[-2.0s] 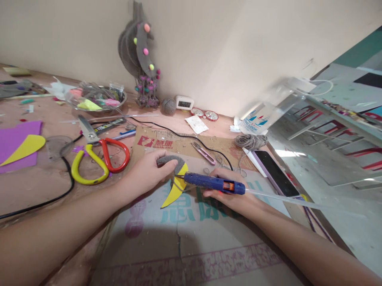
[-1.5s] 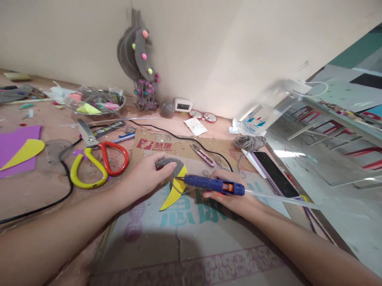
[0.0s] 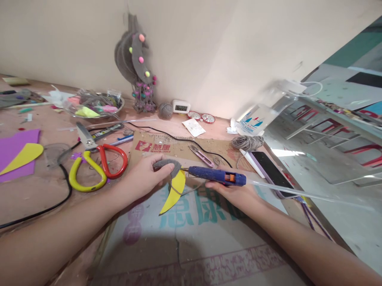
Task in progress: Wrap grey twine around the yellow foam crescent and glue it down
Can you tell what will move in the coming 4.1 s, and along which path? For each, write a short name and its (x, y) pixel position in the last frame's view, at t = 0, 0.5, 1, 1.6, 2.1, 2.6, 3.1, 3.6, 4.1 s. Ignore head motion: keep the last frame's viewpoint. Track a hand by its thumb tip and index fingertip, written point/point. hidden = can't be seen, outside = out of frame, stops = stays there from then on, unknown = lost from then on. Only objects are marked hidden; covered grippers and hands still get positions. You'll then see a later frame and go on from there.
yellow foam crescent partly wrapped in twine: (178, 182) (180, 182) (180, 183) (181, 179) (180, 177) (181, 188) (179, 187) (180, 194) (180, 198)
blue hot glue gun: (215, 176) (223, 162) (211, 118) (210, 125) stops
grey twine strand: (190, 191) (190, 191) (190, 191) (190, 191) (193, 195) (193, 180) stops
left hand: (174, 166)/(166, 173) (174, 166)/(169, 173) (175, 166)/(170, 173) (174, 163)/(169, 170) (174, 162)/(168, 169) (177, 174)/(169, 180) (175, 171)/(167, 178) (178, 179)/(169, 185) (179, 184)/(170, 188)
right hand: (204, 183)/(214, 182) (217, 167)/(216, 171) (210, 124)/(211, 126) (222, 135)/(226, 123) (193, 198)/(189, 185) (197, 180)/(194, 180) (197, 182)/(196, 185) (196, 180)/(194, 182) (195, 179)/(193, 181)

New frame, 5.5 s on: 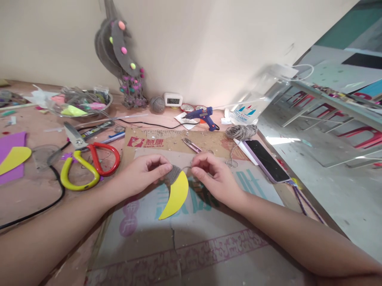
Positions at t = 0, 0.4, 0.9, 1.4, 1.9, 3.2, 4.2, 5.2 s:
yellow foam crescent partly wrapped in twine: (179, 186) (179, 189) (179, 190) (180, 179) (186, 175) (183, 170) (183, 164) (182, 171)
grey twine strand: (189, 167) (184, 173) (184, 173) (189, 165) (191, 161) (192, 159) (202, 151) (179, 189)
left hand: (171, 167)/(168, 174) (174, 169)/(169, 178) (173, 173)/(170, 180) (170, 163)/(170, 165) (174, 171)/(177, 158) (166, 158)/(170, 156) (166, 158)/(161, 169) (173, 170)/(172, 175)
right hand: (192, 170)/(191, 168) (186, 173)/(184, 175) (186, 172)/(184, 173) (186, 176)/(187, 181) (188, 168)/(192, 178) (187, 171)/(187, 173) (202, 157)/(204, 149) (186, 174)/(185, 178)

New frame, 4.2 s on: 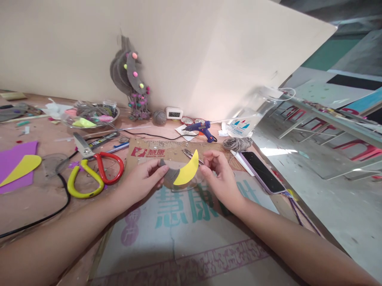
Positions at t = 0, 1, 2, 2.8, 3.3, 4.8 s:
yellow foam crescent partly wrapped in twine: (183, 174) (182, 180) (183, 179) (183, 188) (182, 190) (182, 197)
small pink thread snips: (189, 154) (189, 154) (189, 154) (191, 161) hidden (193, 184)
grey twine strand: (200, 162) (179, 198) (179, 194) (179, 202) stops
left hand: (168, 167)/(162, 178) (173, 180)/(172, 184) (173, 176)/(174, 174) (171, 174)/(167, 183) (172, 175)/(168, 185) (174, 181)/(168, 189)
right hand: (200, 168)/(202, 160) (185, 183)/(185, 187) (186, 181)/(187, 188) (200, 165)/(193, 158) unknown

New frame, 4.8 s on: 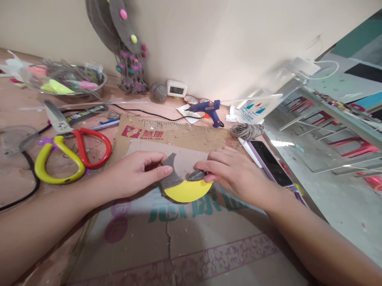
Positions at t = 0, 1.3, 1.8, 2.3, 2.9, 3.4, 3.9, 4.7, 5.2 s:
yellow foam crescent partly wrapped in twine: (183, 189) (181, 192) (180, 191) (179, 190) (179, 190) (184, 171) (184, 157) (182, 160) (175, 148)
blue hot glue gun: (208, 108) (208, 108) (208, 108) (208, 108) (208, 108) (208, 108) (208, 108) (212, 106) (248, 133)
small pink thread snips: (198, 175) (194, 178) (192, 178) (194, 179) (193, 183) (200, 145) (205, 146) stops
left hand: (173, 169)/(165, 179) (173, 171)/(160, 179) (174, 170)/(165, 180) (174, 168)/(168, 178) (174, 169)/(167, 178) (170, 158)/(165, 168) (169, 152)/(165, 158) (168, 153)/(166, 159) (164, 145)/(158, 153)
right hand: (205, 179)/(196, 169) (198, 183)/(191, 172) (197, 183)/(190, 174) (200, 183)/(193, 173) (201, 185)/(193, 176) (221, 140)/(207, 139) (202, 145)/(203, 155) (211, 115)/(213, 113) (225, 145)/(222, 144)

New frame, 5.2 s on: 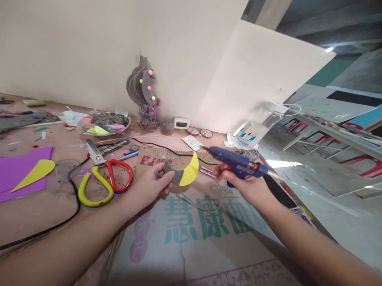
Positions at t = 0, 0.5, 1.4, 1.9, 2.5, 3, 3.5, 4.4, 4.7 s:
blue hot glue gun: (237, 163) (215, 194) (213, 193) (213, 193) (213, 192) (215, 190) (216, 188) (217, 185) (220, 185)
right hand: (222, 172)/(221, 171) (206, 205)/(210, 202) (203, 203)/(213, 202) (203, 202)/(213, 200) (203, 200)/(212, 201) (205, 198)/(213, 199) (205, 195)/(211, 193) (207, 193)/(212, 193) (209, 192)/(211, 188)

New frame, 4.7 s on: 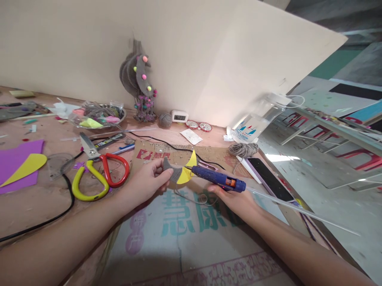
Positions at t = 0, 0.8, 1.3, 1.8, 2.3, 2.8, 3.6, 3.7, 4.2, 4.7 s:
yellow foam crescent partly wrapped in twine: (184, 173) (183, 169) (183, 172) (184, 169) (182, 162) (184, 174) (184, 181) (184, 181) (185, 175) (187, 175)
blue hot glue gun: (218, 179) (220, 187) (217, 129) (211, 130) (205, 131) stops
grey twine strand: (196, 201) (196, 201) (196, 201) (196, 201) (181, 195) (186, 172) (188, 175) (189, 173) (192, 169) (193, 168)
left hand: (173, 170)/(168, 175) (174, 167)/(167, 172) (174, 167)/(169, 172) (174, 165)/(169, 170) (172, 161)/(168, 167) (175, 171)/(172, 171) (177, 171)/(172, 179) (177, 171)/(171, 178) (173, 162)/(167, 163) (180, 184)/(181, 167)
right hand: (207, 185)/(209, 182) (208, 193)/(217, 192) (213, 136)/(213, 133) unknown

